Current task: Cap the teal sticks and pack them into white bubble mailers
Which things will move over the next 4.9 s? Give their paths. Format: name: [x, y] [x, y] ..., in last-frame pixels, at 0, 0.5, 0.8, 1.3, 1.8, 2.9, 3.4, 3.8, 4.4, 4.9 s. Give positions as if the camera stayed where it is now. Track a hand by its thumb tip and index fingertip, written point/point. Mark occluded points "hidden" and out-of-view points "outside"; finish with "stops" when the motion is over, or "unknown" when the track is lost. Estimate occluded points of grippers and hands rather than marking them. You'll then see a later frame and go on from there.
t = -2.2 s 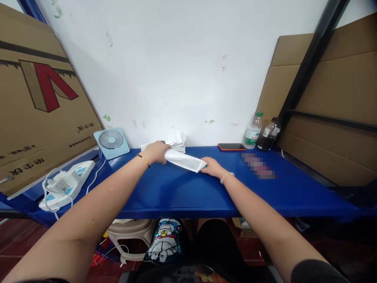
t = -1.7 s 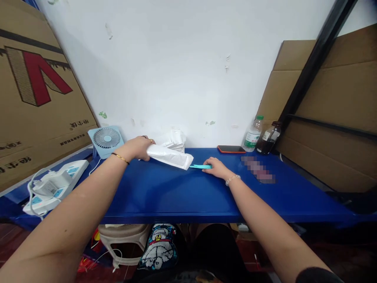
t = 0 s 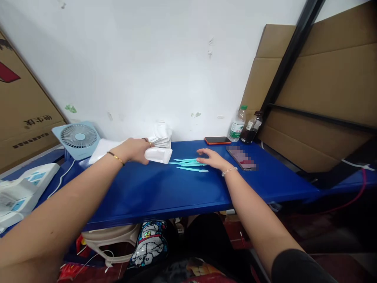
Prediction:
white bubble mailer: [133, 152] [158, 127] [129, 127] [119, 161] [117, 163] [117, 163] [118, 164] [123, 164] stops
bunch of teal sticks: [190, 164] [190, 164] [188, 162] [188, 160] [186, 161] [176, 164] [177, 169] [183, 171] stops
teal stick: hidden hidden hidden hidden hidden hidden hidden [184, 165] [183, 164] [177, 156]
clear plastic cap: hidden hidden hidden hidden hidden hidden hidden hidden [193, 164] [191, 155]
left hand: [147, 162]/[153, 151] [167, 150]/[179, 141] [145, 144]/[155, 133] [136, 176]/[144, 152] [179, 167]/[173, 155] [163, 159]/[162, 150] [149, 161]/[149, 153] [182, 169]/[181, 166] [178, 163]/[178, 168] [172, 156]/[173, 159]
right hand: [198, 160]/[197, 153] [201, 167]/[196, 156] [199, 168]/[194, 156] [202, 170]/[197, 151] [194, 170]/[193, 155] [184, 171]/[178, 162] [191, 163]/[185, 156] [194, 164]/[192, 163] [192, 166]/[195, 165] [193, 156]/[195, 156]

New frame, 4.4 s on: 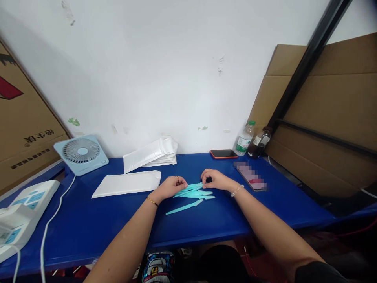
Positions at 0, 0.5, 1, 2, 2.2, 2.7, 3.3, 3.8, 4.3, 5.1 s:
teal stick: [193, 186] [186, 175] [186, 172] [186, 172] [186, 172] [186, 172] [186, 172] hidden hidden hidden
teal stick: hidden hidden [192, 185] [188, 177] [188, 177] hidden hidden hidden hidden hidden
teal stick: hidden hidden hidden [193, 182] [192, 180] [185, 176] hidden hidden hidden hidden
teal stick: hidden hidden hidden hidden hidden hidden [189, 186] [190, 178] [186, 176] hidden
clear plastic cap: [203, 185] [200, 173] [199, 173] [198, 171] [198, 171] hidden hidden hidden hidden hidden
left hand: [188, 185]/[187, 188] [180, 175]/[180, 178] [191, 192]/[187, 189] [187, 184]/[185, 185] [186, 181]/[184, 182] [184, 179]/[182, 178] [185, 187]/[185, 188] [186, 180]/[185, 183] [185, 180]/[186, 177] [187, 188]/[185, 190]
right hand: [202, 188]/[204, 185] [202, 175]/[204, 175] [197, 186]/[195, 183] [204, 183]/[204, 182] [202, 180]/[204, 181] [198, 187]/[197, 185] [197, 184]/[196, 186] [197, 179]/[198, 181] [201, 176]/[200, 176] [199, 185]/[200, 185]

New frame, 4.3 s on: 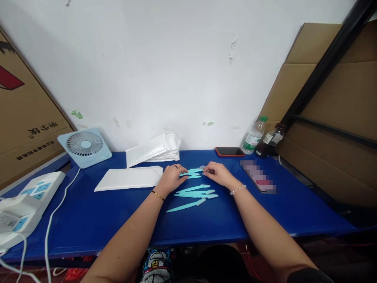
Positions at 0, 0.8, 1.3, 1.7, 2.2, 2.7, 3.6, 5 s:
teal stick: hidden [194, 185] [193, 177] [190, 179] hidden hidden hidden hidden
teal stick: hidden [195, 189] [195, 189] [195, 189] [194, 183] [189, 178] hidden hidden
teal stick: hidden [195, 196] [195, 196] [195, 196] [195, 196] [195, 196] [190, 170] hidden
teal stick: hidden hidden hidden hidden [193, 202] [193, 202] [193, 202] [189, 170]
left hand: [188, 177]/[188, 175] [189, 186]/[187, 187] [186, 176]/[184, 177] [190, 183]/[188, 179] [189, 183]/[186, 185] [186, 179]/[184, 177] [183, 171]/[182, 173] [183, 173]/[181, 174]
right hand: [205, 174]/[204, 174] [202, 184]/[202, 183] [204, 177]/[205, 178] [203, 179]/[204, 177] [202, 183]/[203, 184] [206, 184]/[206, 179] [206, 171]/[207, 171] [204, 169]/[205, 171]

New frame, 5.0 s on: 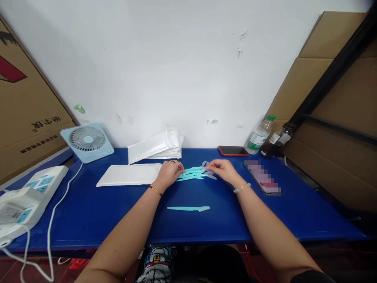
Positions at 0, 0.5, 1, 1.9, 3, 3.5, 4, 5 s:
teal stick: [188, 208] [192, 208] [196, 169] [190, 169] hidden hidden hidden hidden
teal stick: hidden hidden hidden hidden hidden [191, 163] [193, 163] [198, 178]
clear plastic cap: hidden hidden hidden hidden [210, 174] [211, 167] [209, 163] [207, 178]
left hand: [184, 172]/[182, 172] [192, 210]/[191, 202] [190, 176]/[189, 177] [187, 170]/[187, 172] [185, 175]/[184, 173] [183, 167]/[184, 168] [185, 165]/[186, 170] [194, 182]/[192, 186]
right hand: [207, 168]/[207, 170] [213, 165]/[211, 166] [205, 173]/[204, 174] [208, 164]/[206, 164] [212, 178]/[213, 178] [214, 165]/[213, 165] [214, 161]/[213, 160] [211, 179]/[210, 178]

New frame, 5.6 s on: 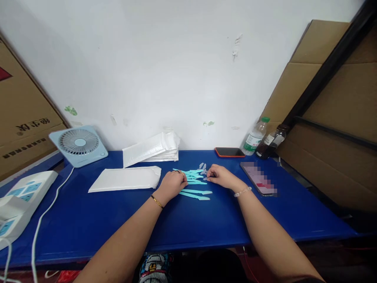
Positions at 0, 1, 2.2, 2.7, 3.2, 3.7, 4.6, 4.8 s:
teal stick: hidden hidden [190, 180] [193, 179] [193, 175] [193, 173] [193, 189] [193, 189]
left hand: [186, 183]/[185, 185] [184, 182]/[184, 185] [185, 180]/[184, 181] [186, 180]/[184, 181] [188, 176]/[185, 179] [187, 176]/[184, 179] [187, 179]/[185, 178] [182, 175]/[183, 173]
right hand: [209, 179]/[209, 179] [208, 180]/[209, 183] [212, 177]/[212, 178] [207, 178]/[210, 179] [209, 172]/[208, 174] [208, 173]/[208, 174] [215, 170]/[213, 169] [212, 173]/[211, 175]

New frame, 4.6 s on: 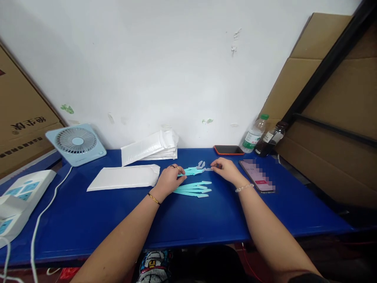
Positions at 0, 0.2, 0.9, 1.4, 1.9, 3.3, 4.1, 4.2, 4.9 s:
clear plastic cap: hidden hidden hidden hidden hidden hidden [202, 163] [202, 163] [209, 167]
left hand: [186, 177]/[184, 176] [181, 174]/[182, 171] [181, 171]/[181, 174] [186, 179]/[185, 182] [184, 178]/[183, 180] [183, 175]/[183, 173] [183, 173]/[182, 178] [184, 175]/[182, 180] [179, 178]/[179, 180]
right hand: [214, 168]/[212, 167] [211, 171]/[210, 173] [206, 168]/[205, 170] [206, 170]/[205, 172] [208, 173]/[209, 173] [201, 168]/[198, 166] [203, 174]/[201, 177] [202, 175]/[200, 178] [210, 167]/[211, 167]

